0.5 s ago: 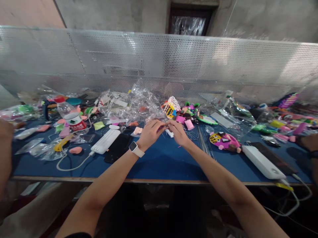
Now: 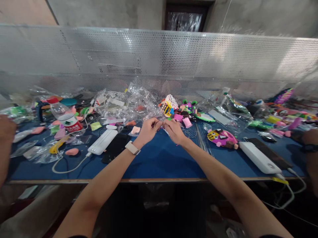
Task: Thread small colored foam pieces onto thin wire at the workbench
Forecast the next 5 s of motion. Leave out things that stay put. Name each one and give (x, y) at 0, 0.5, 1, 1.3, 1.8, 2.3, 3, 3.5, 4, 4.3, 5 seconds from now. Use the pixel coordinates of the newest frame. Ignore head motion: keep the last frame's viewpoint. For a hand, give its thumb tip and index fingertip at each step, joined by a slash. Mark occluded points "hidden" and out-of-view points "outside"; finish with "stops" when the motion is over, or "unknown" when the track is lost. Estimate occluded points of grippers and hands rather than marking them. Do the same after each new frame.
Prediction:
thin wire with small colored foam pieces: (162, 123) (161, 123) (162, 121) (163, 120) (166, 121) (163, 122) (162, 125) (161, 126) (162, 129) (163, 124) (163, 129)
left hand: (164, 121)/(159, 128) (161, 118)/(157, 127) (160, 119)/(160, 115) (157, 120)/(164, 117) (162, 126)/(165, 121) (162, 124)/(165, 121) (162, 125)/(161, 124) (163, 130)/(159, 126) (162, 131)/(162, 127) (161, 128)/(161, 122) (164, 133)/(165, 132)
right hand: (164, 124)/(165, 130) (164, 122)/(163, 127) (165, 120)/(165, 125) (168, 118)/(169, 123) (170, 118)/(168, 122) (165, 122)/(164, 127) (165, 123)/(164, 128) (163, 124)/(165, 128) (163, 124)/(166, 129) (167, 120)/(168, 124) (167, 120)/(168, 125)

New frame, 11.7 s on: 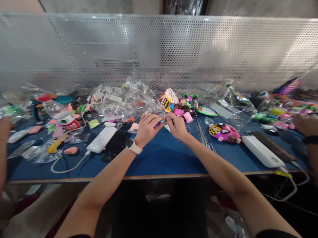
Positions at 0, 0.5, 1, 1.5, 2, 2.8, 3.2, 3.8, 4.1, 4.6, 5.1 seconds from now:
left hand: (166, 123)/(163, 121) (164, 118)/(162, 121) (164, 117)/(162, 125) (162, 118)/(163, 117) (162, 119)/(164, 119) (165, 123)/(162, 121) (163, 120)/(162, 120) (162, 116)/(160, 123) (162, 118)/(161, 116) (161, 118)/(164, 116) (164, 120)/(163, 125)

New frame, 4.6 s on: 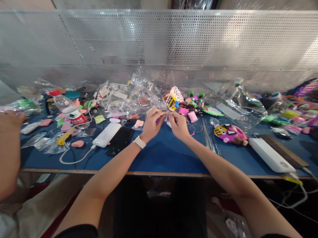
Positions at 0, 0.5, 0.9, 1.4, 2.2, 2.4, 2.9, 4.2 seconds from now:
left hand: (165, 116)/(168, 114) (168, 118)/(167, 123) (169, 121)/(165, 119) (166, 114)/(163, 120) (165, 114)/(163, 120) (165, 114)/(166, 113) (166, 114)/(169, 112) (166, 118)/(168, 112)

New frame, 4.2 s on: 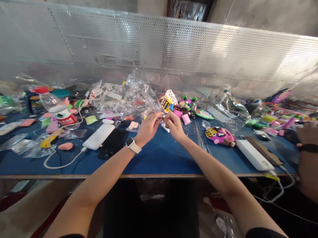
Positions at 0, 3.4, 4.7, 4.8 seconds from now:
left hand: (161, 120)/(164, 114) (169, 126)/(173, 123) (160, 123)/(162, 125) (158, 124)/(160, 126)

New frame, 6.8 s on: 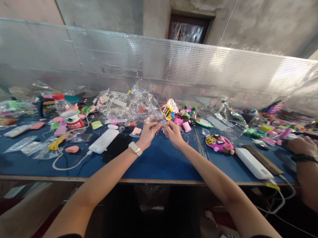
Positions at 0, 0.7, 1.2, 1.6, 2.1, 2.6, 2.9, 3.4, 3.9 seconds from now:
left hand: (162, 123)/(162, 128) (163, 127)/(165, 128) (163, 131)/(163, 126) (166, 131)/(163, 129) (165, 125)/(162, 130) (164, 125)/(164, 125) (163, 127)/(165, 125) (165, 127)/(165, 129) (167, 128)/(165, 130)

